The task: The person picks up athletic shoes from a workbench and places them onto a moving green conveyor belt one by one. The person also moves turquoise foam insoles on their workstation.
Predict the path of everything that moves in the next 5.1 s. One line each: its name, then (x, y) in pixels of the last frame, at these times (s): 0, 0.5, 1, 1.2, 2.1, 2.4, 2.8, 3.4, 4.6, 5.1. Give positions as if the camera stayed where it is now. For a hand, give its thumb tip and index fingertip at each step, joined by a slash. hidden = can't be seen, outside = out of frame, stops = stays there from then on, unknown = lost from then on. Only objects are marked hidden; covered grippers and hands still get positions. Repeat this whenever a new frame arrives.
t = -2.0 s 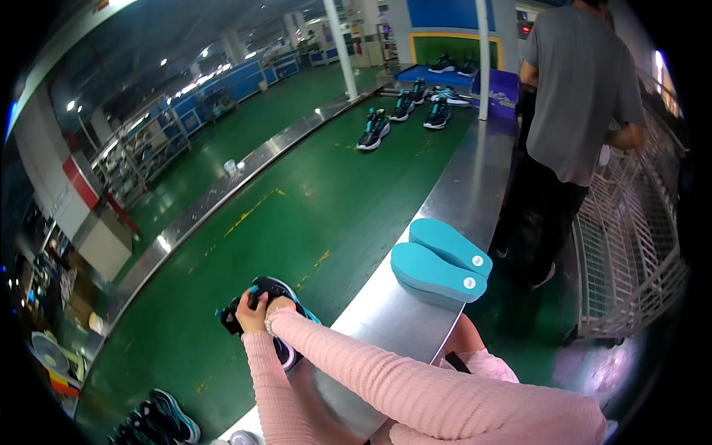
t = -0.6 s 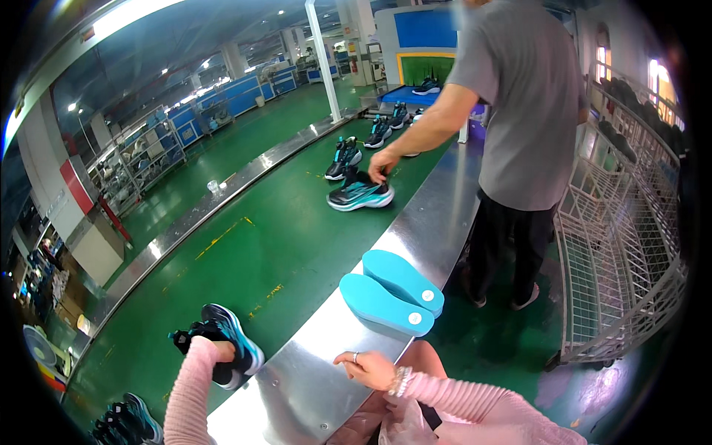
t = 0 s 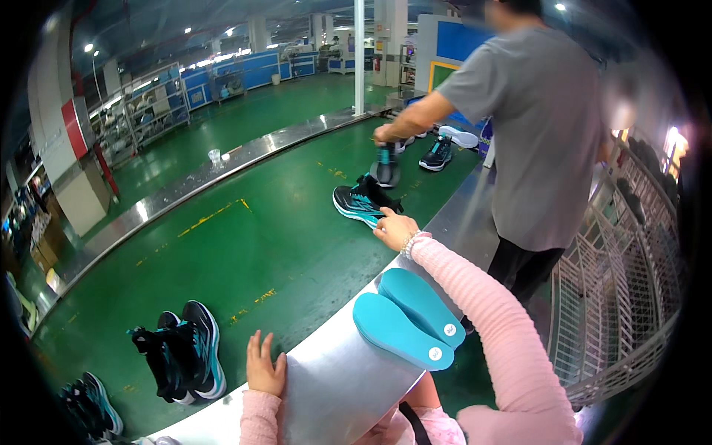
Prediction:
black and teal sneaker: (365, 204) (338, 233) (247, 315) (254, 311) (276, 300) (265, 297) (266, 293) (266, 305) (246, 322) (242, 322)
turquoise foam insole: (400, 332) (400, 332) (391, 326) (404, 314) hidden hidden hidden hidden hidden hidden
left hand: (282, 358)/(271, 340) (290, 352)/(271, 331) (291, 337)/(270, 312) (293, 326)/(278, 307) (263, 272)/(261, 276) (256, 287)/(256, 280) (254, 287)/(255, 279) (268, 297)/(264, 294) (216, 301)/(203, 296) (217, 299)/(207, 295)
right hand: (375, 234)/(380, 234) (326, 248)/(329, 248) (375, 337)/(370, 311) (418, 338)/(419, 308) (294, 307)/(297, 306) (263, 298)/(267, 299) (258, 296)/(264, 297) (374, 370)/(367, 362) (369, 375)/(365, 369) (368, 375)/(366, 369)

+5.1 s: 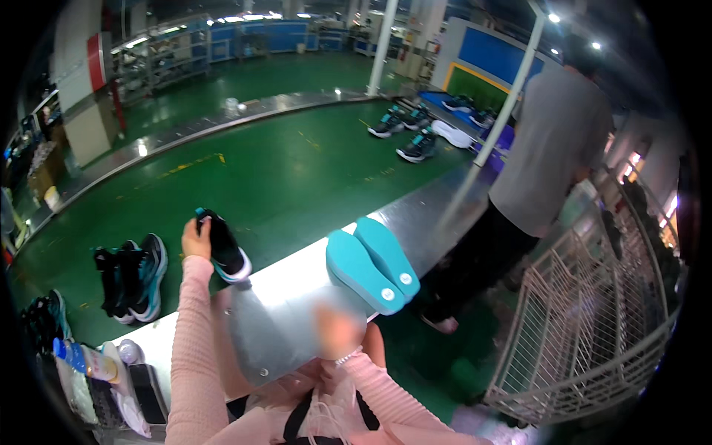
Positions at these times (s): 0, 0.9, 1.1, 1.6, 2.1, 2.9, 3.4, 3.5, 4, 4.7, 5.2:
black and teal sneaker: (222, 245) (224, 243) (223, 243) (223, 245) (219, 245) (215, 242) (217, 240) (214, 242) (158, 261) stops
black and teal sneaker: hidden hidden hidden hidden hidden (354, 164) (347, 175) (313, 188) (216, 244) (214, 250) (221, 248)
turquoise foam insole: (387, 256) (387, 256) (387, 256) (387, 256) (387, 256) (387, 256) (387, 256) (386, 258) (382, 270) (381, 255) (266, 245)
left hand: (206, 221)/(197, 217) (223, 252)/(214, 247) (220, 252)/(212, 247) (214, 251)/(206, 248) (209, 249)/(200, 246) (224, 256)/(212, 252) (223, 259)/(214, 256) (219, 258)/(210, 256) (224, 266)/(209, 251) (216, 249)/(199, 222) (209, 220)/(206, 219)
right hand: (321, 310)/(320, 304) (336, 312)/(329, 310) (336, 311)/(328, 311) (333, 313)/(325, 314) (331, 306)/(320, 315) (375, 164)/(380, 160) (350, 186)/(355, 180) (306, 208)/(312, 194) (343, 251)/(345, 228) (380, 262)/(397, 235) (246, 246)/(246, 251)

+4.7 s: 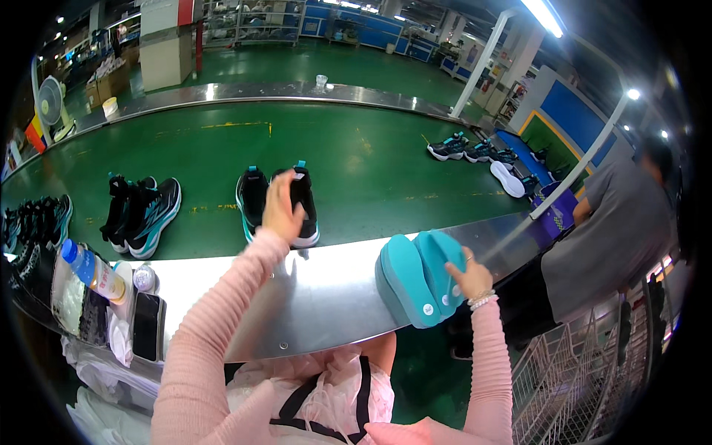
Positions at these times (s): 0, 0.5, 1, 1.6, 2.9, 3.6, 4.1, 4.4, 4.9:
black and teal sneaker: (300, 206) (299, 207) (292, 206) (293, 209) (279, 211) (263, 200) stops
black and teal sneaker: hidden hidden hidden hidden hidden (437, 182) (437, 182) (437, 182) (422, 179)
turquoise foam insole: (442, 265) (349, 219) hidden hidden hidden hidden hidden hidden hidden
left hand: (298, 206)/(293, 172) (293, 176)/(289, 175) (292, 185)/(289, 185) (285, 182)/(281, 177) (269, 204)/(276, 171) (241, 135)/(241, 127) (49, 263)/(45, 259) (35, 247)/(33, 239) (308, 232)/(311, 229)
right hand: (448, 269)/(468, 249) (340, 212)/(334, 217) (296, 212)/(299, 212) (286, 212)/(286, 212) (370, 295)/(363, 295) (368, 292)/(360, 291) (365, 297)/(359, 295) (388, 294)/(379, 293) (440, 193)/(440, 194)

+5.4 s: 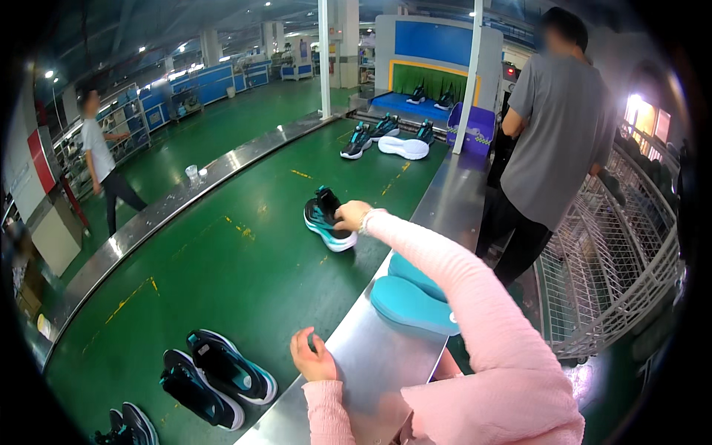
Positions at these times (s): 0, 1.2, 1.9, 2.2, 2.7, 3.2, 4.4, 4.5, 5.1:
black and teal sneaker: (329, 220) (277, 307) (261, 314) (256, 315) (247, 317) (259, 329) (259, 324) (259, 327) (266, 331)
black and teal sneaker: hidden hidden hidden hidden hidden hidden (371, 213) (371, 213) (340, 213)
turquoise foam insole: (413, 304) (405, 287) hidden hidden hidden hidden hidden hidden hidden
left hand: (315, 340)/(312, 334) (252, 284)/(248, 286) (246, 308)/(243, 304) (242, 313)/(241, 305) (233, 318)/(236, 309) (249, 325)/(243, 322) (266, 336)/(256, 331) (262, 342)/(253, 336) (302, 359)/(279, 347)
right hand: (337, 228)/(338, 221) (425, 300)/(418, 288) (270, 327)/(267, 319) (263, 331)/(262, 323) (244, 331)/(243, 327) (358, 358)/(349, 356) (398, 353)/(389, 349) (392, 323)/(381, 321) (360, 223)/(361, 221)

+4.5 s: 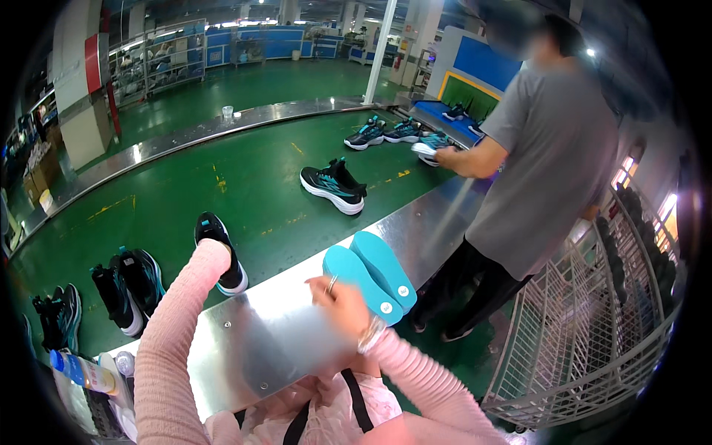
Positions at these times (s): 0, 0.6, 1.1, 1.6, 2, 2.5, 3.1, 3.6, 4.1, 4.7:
black and teal sneaker: (221, 254) (214, 246) (217, 246) (208, 238) stops
black and teal sneaker: (334, 187) (333, 188) (244, 231) (255, 245) (250, 244) (250, 245) (249, 238) (253, 247) (245, 250) (239, 253)
turquoise foam insole: (385, 268) (385, 268) (385, 268) (389, 258) (393, 248) (259, 234) hidden hidden hidden hidden
left hand: (217, 265)/(214, 259) (240, 293)/(226, 273) (235, 288)/(221, 266) (242, 231)/(233, 202) (239, 215)/(230, 209) (237, 215)/(230, 226) (238, 221)/(228, 233) (240, 243)/(238, 232) (237, 258)/(236, 254) (229, 254)/(222, 253)
right hand: (314, 288)/(307, 282) (348, 204)/(351, 204) (254, 260)/(255, 255) (393, 276)/(408, 260) (393, 252)/(405, 245) (260, 239)/(260, 239) (239, 239)/(243, 241) (315, 292)/(314, 286) (340, 310)/(340, 310) (343, 308)/(343, 308)

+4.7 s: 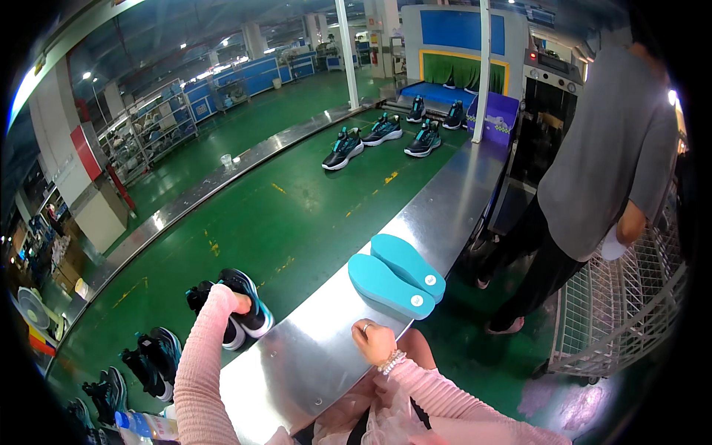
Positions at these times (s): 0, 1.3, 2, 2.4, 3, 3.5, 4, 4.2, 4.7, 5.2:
black and teal sneaker: (247, 301) (218, 307) stops
black and teal sneaker: hidden (335, 200) (280, 262) (281, 272) (277, 279) (272, 274) (246, 285) (260, 279) (266, 290) (261, 291)
turquoise foam insole: (390, 285) (390, 285) (390, 285) (384, 275) (340, 265) hidden hidden hidden hidden hidden
left hand: (243, 303)/(239, 302) (317, 303)/(306, 294) (312, 294)/(291, 272) (279, 276)/(256, 267) (255, 256)/(254, 265) (264, 271)/(259, 266) (259, 275)/(259, 267) (252, 271)/(242, 257) (266, 295)/(263, 287) (254, 285)/(244, 272)
right hand: (353, 332)/(354, 331) (359, 219)/(362, 205) (297, 295)/(301, 287) (385, 299)/(390, 271) (356, 286)/(359, 270) (267, 283)/(270, 281) (257, 276)/(262, 268) (263, 286)/(262, 279) (367, 320)/(365, 315) (377, 314)/(378, 313)

